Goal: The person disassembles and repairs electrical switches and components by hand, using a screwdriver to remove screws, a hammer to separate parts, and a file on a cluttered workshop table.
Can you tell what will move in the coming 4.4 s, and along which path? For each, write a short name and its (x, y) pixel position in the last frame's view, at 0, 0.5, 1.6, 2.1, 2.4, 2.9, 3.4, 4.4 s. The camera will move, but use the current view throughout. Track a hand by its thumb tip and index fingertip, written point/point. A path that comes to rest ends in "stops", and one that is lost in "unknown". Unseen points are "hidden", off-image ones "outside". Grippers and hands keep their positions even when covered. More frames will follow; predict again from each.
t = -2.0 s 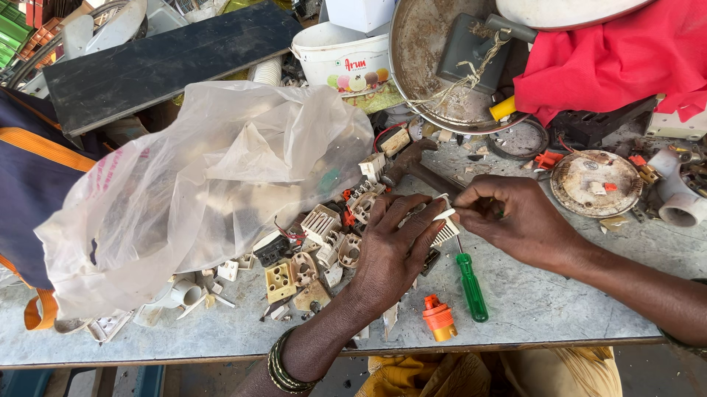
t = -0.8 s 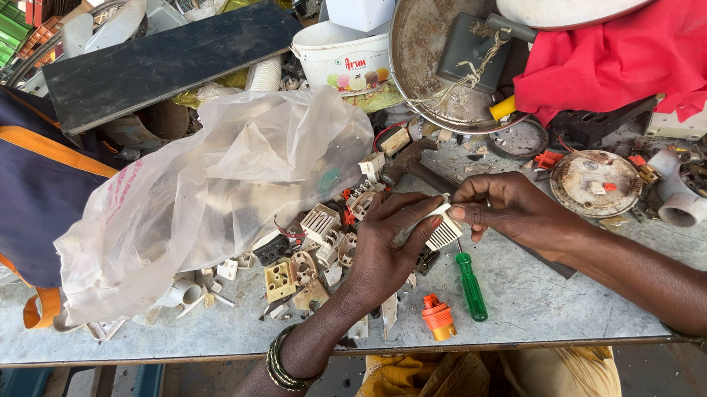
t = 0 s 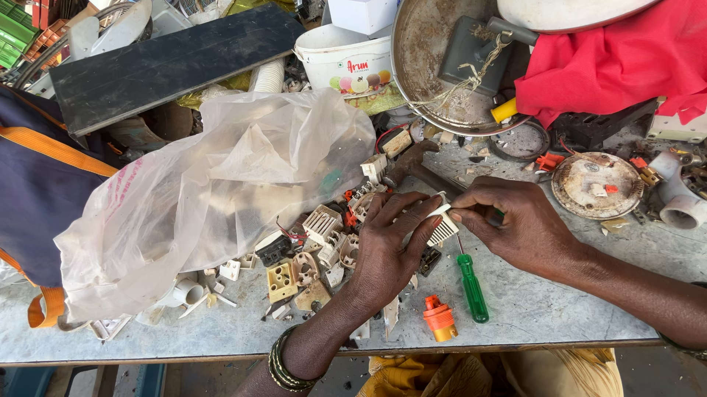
right hand: (458, 220)/(456, 208) (462, 209)/(454, 198) (462, 206)/(448, 203) (468, 225)/(447, 204) (460, 216)/(453, 206) (458, 223)/(460, 212) (456, 223)/(454, 212) (471, 200)/(476, 200)

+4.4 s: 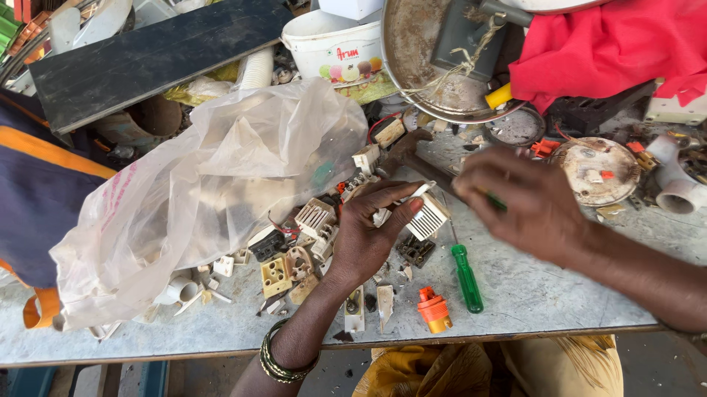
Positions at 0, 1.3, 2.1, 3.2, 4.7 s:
white slotted fan regulator switch: (423, 216) (416, 212) (427, 204) (411, 199) (412, 204)
green screwdriver with yellow collar: (490, 200) (515, 194) stops
left hand: (420, 208)/(420, 187) (425, 205)/(423, 187) (429, 196)/(429, 179) (402, 177)/(422, 179) (412, 184)/(427, 183)
right hand: (462, 191)/(467, 190) (435, 195)/(437, 204) (436, 187)/(441, 181) (531, 260)/(507, 243) outside

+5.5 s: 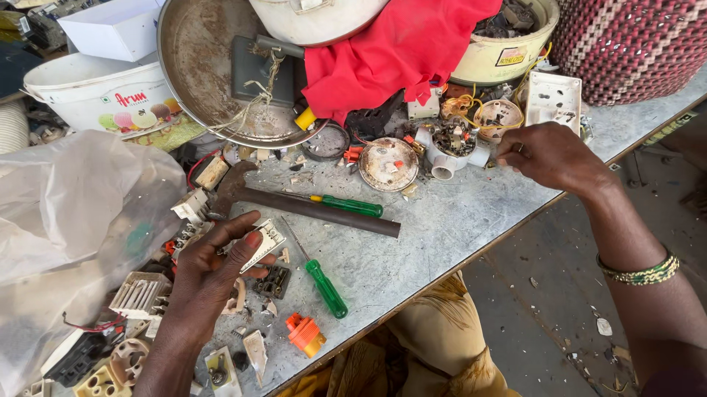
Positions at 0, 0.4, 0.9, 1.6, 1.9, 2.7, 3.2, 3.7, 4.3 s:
white slotted fan regulator switch: (258, 244) (254, 246) (256, 247) (266, 245) (265, 243) (280, 234) (280, 234) (282, 233) (264, 258)
left hand: (253, 237)/(256, 217) (248, 236)/(259, 222) (252, 240)/(260, 227) (258, 241)/(266, 225) (256, 242)/(265, 226) (258, 243)/(267, 226) (258, 244)/(267, 226) (257, 245)/(268, 227) (254, 240)/(261, 228)
right hand: (503, 162)/(500, 158) (503, 176)/(498, 158) (497, 170)/(498, 161) (503, 157)/(504, 141) (515, 162)/(512, 146) (454, 192)/(435, 182) (441, 193)/(436, 187) (426, 160)/(404, 146) (428, 149)/(410, 143)

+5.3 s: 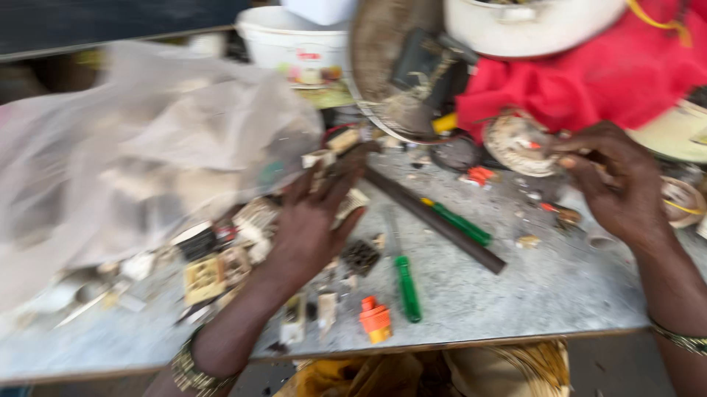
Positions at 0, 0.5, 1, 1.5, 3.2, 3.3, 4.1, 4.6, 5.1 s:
white slotted fan regulator switch: (349, 204) (377, 179) (377, 179) (377, 179) hidden hidden (366, 182) (388, 170) (399, 190)
round rusty white lid: (524, 143) (347, 147) (385, 108) (433, 61) hidden hidden (497, 177) stops
left hand: (362, 209)/(360, 165) (293, 153)/(334, 125) (346, 139)/(342, 107) (450, 65)/(433, 28) (452, 44)/(444, 66) (459, 51)/(452, 73) (345, 205)/(371, 161) (380, 200)/(376, 147) (380, 172)/(381, 141)

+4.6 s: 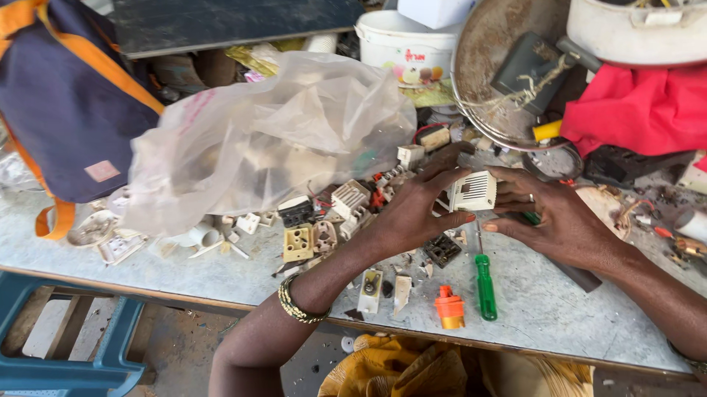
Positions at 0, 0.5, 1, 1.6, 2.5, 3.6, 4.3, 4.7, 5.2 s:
white slotted fan regulator switch: (473, 192) (485, 213) (489, 228) (492, 221) (488, 241) (485, 226) (480, 200) (481, 216) (478, 215)
left hand: (469, 222)/(472, 168) (476, 193)/(477, 163) (477, 201)/(502, 201) (478, 217)/(497, 190) (486, 222)/(506, 187) (508, 253)/(503, 238) (469, 223)/(465, 172) (471, 232)/(489, 176) (472, 237)/(477, 187)
right hand: (492, 229)/(490, 171) (505, 236)/(504, 183) (495, 269)/(516, 192) (534, 211)/(511, 191) (520, 225)/(512, 211) (507, 234)/(506, 219) (533, 214)/(510, 193) (505, 233)/(508, 204) (520, 227)/(519, 197)

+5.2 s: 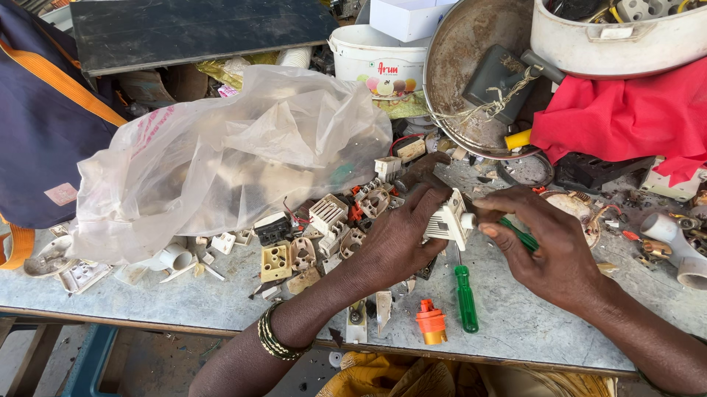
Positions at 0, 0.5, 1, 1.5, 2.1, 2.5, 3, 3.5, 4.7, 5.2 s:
white slotted fan regulator switch: (450, 221) (453, 224) (468, 211) (472, 213) (467, 209) (467, 217) (459, 212) (462, 224) stops
left hand: (443, 245)/(445, 196) (444, 244)/(453, 195) (453, 224)/(454, 179) (454, 220)/(463, 202) (453, 225)/(464, 185) (455, 239)/(467, 190) (448, 231)/(458, 185) (450, 243)/(463, 198) (459, 236)/(453, 188) (468, 254)/(469, 217)
right hand: (488, 235)/(486, 205) (477, 241)/(478, 219) (499, 218)/(497, 202) (499, 220)/(501, 219) (494, 232)/(503, 208) (490, 237)/(502, 218) (488, 239)/(489, 201) (487, 250)/(506, 239) (492, 229)/(500, 216) (489, 232)/(490, 219)

